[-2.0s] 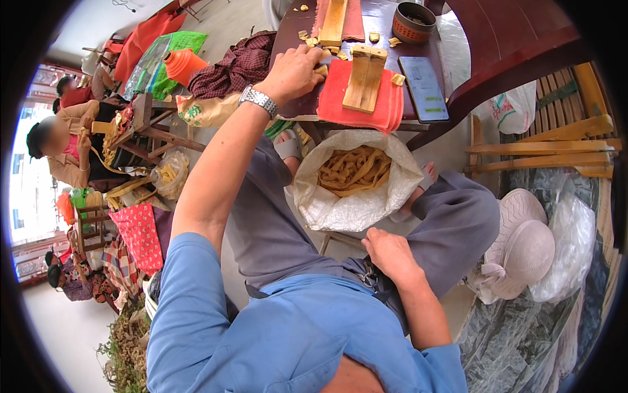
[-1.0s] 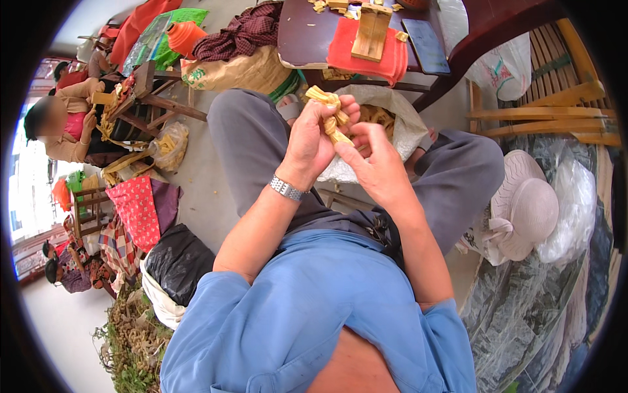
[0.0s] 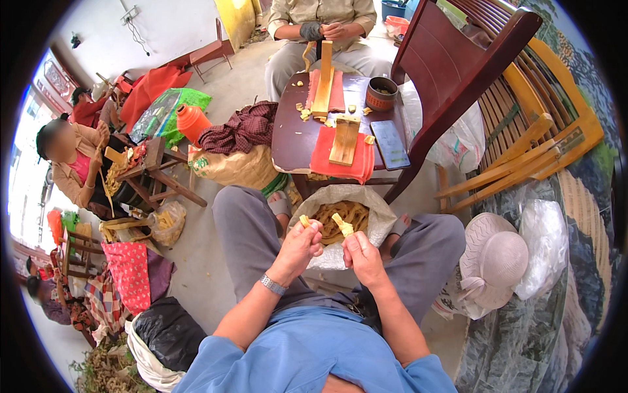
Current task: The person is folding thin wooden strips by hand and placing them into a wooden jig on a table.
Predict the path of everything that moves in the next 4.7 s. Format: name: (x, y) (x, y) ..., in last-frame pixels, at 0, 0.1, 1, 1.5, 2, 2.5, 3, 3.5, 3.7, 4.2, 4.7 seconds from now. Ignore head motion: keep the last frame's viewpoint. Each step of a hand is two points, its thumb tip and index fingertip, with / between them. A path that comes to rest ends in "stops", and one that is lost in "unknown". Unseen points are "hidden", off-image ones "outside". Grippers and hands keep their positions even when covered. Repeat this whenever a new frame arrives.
short knotted yellow strip: (339, 224) (340, 222) (325, 234) (320, 249) (327, 247) (319, 256) (319, 239) (324, 168) (332, 137) (339, 135) (339, 136)
left hand: (316, 224)/(319, 226) (312, 218)/(316, 220) (342, 240)/(335, 246) (336, 250)/(331, 256) (324, 234)/(334, 244) (319, 237)/(326, 247) (336, 243)/(331, 253) (329, 165)/(333, 164) (335, 132)/(338, 131) stops
right hand: (350, 238)/(346, 247) (350, 237)/(346, 247) (334, 254)/(338, 257) (328, 270)/(336, 278) (329, 263)/(330, 271) (322, 268)/(331, 273) (326, 261)/(327, 259) (350, 180)/(350, 174) (361, 147)/(359, 140) (360, 142)/(362, 132) (362, 146)/(360, 140)

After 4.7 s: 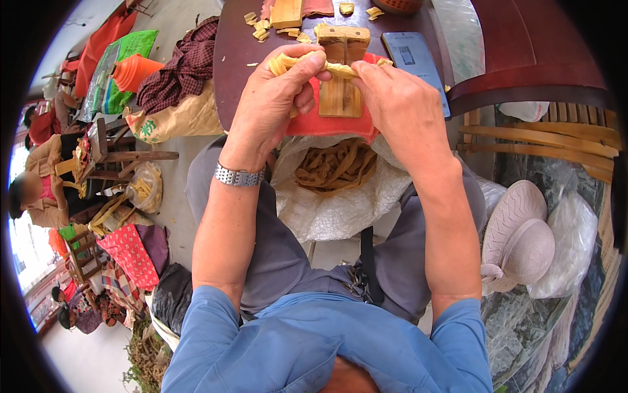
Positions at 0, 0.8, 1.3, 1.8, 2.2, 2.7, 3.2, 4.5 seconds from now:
short knotted yellow strip: (324, 68) (305, 111) (310, 137) (313, 183) (306, 215) (311, 247) (308, 264) (310, 266)
small yellow strip end piece: hidden (372, 73) (354, 12) (354, 12) (354, 12) hidden hidden hidden
left hand: (318, 56)/(323, 53) (311, 100)/(317, 109) (313, 132)/(332, 114) (306, 176)/(311, 151) (295, 221)/(328, 209) (307, 241)/(326, 233) (308, 274)/(315, 256) (306, 278)/(319, 255)
right hand: (369, 84)/(366, 73) (384, 82)/(391, 82) (396, 39)/(393, 32) (309, 211)/(322, 196) (318, 232)/(319, 242) (317, 271)/(323, 266) (321, 271)/(327, 268) (325, 273)/(325, 276)

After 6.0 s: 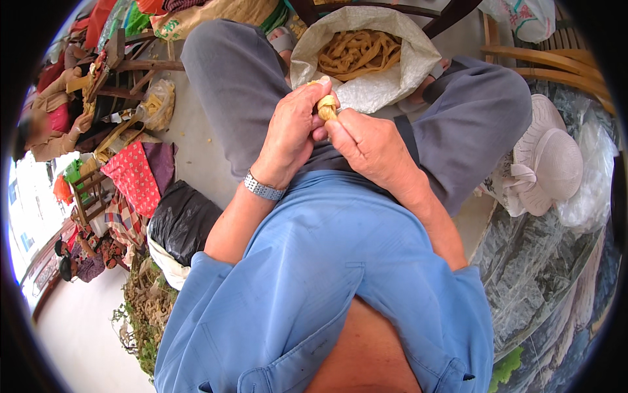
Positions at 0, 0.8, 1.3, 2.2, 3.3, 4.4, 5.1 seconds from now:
short knotted yellow strip: (327, 104) (319, 98) (325, 99) (334, 45) (354, 37) hidden hidden
long flat yellow strip: hidden hidden hidden hidden hidden (384, 67) outside
left hand: (324, 78)/(334, 98) (331, 105)/(331, 112) (332, 83)/(340, 98) (325, 36)/(340, 42) (346, 23)/(345, 44) (374, 88)/(370, 81) outside
right hand: (332, 127)/(340, 130) (333, 127)/(336, 133) (340, 115)/(344, 107) (377, 83)/(365, 67) (379, 74)/(379, 59) (361, 115)/(370, 114) (399, 244)/(392, 224)

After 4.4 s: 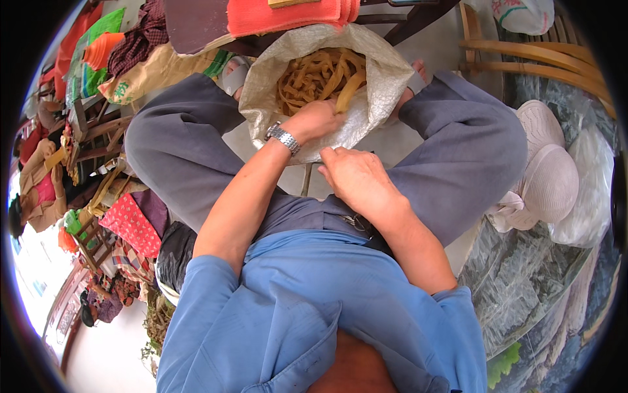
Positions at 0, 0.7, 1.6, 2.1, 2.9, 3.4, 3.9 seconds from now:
long flat yellow strip: (348, 92) (219, 199) (437, 217) (502, 309) (278, 194) (301, 243) (358, 280)
left hand: (340, 121)/(335, 109) (190, 238)/(162, 159) (333, 292)/(360, 283) (272, 160)/(273, 143) (293, 220)/(268, 182) (302, 296)/(294, 259) (244, 370)/(258, 353)
right hand: (324, 170)/(334, 165) (334, 361)/(320, 363) (483, 205)/(430, 159) unknown

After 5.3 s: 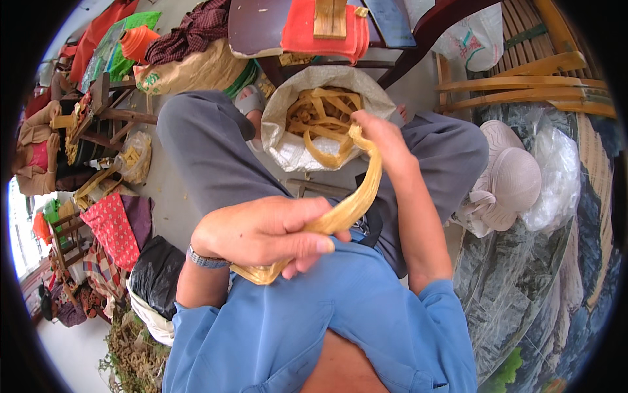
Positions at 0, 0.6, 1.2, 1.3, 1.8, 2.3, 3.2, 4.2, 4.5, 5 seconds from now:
long flat yellow strip: (365, 192) (336, 147) (360, 126) (366, 122) (352, 114) (317, 99) (320, 126) (330, 132) (323, 127) (341, 157)
small yellow strip scrap: (361, 12) (361, 12) (361, 12) (361, 12) outside hidden hidden hidden hidden hidden
left hand: (329, 244)/(341, 236) (345, 167)/(353, 166) (352, 175)/(356, 181) (350, 171)/(354, 178) (343, 159)/(347, 169) (320, 123)/(329, 138) (326, 128)/(340, 142) (333, 142)/(342, 151) (320, 135)/(337, 146) (331, 175)/(338, 174)
right hand: (357, 131)/(357, 119) (345, 121)/(341, 103) (383, 41)/(382, 32) (377, 19)/(377, 7) outside (372, 43)/(367, 30) (347, 176)/(341, 159) (325, 202)/(307, 194) (317, 214)/(310, 206) (342, 146)/(344, 154)

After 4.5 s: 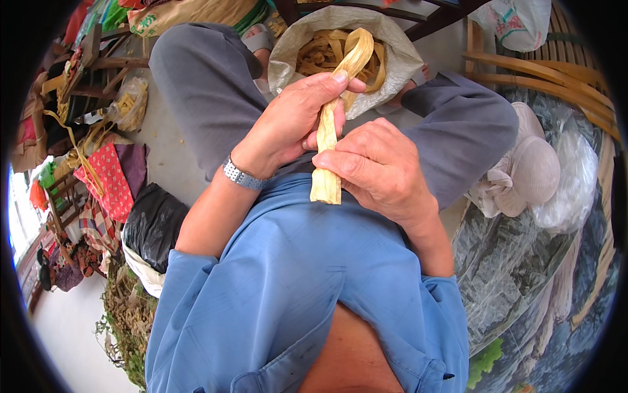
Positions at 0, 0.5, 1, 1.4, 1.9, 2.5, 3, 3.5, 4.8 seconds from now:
long flat yellow strip: (348, 67) (365, 105) (355, 119) (352, 101) (345, 105) (349, 106) (384, 115) (378, 113) (390, 39)
left hand: (342, 76)/(361, 92) (350, 124)/(359, 124) (342, 119)/(359, 104) (344, 96)/(362, 75) (335, 88)/(346, 88) (322, 124)/(337, 97) (354, 155)/(339, 147) (329, 141)/(316, 135) outside
right hand: (330, 169)/(324, 159) (369, 92)/(368, 102) (359, 116)/(354, 130) (365, 98)/(362, 107) (346, 104)/(336, 124) (335, 132)/(344, 128) (361, 148)/(376, 146) (355, 152)/(361, 139) outside

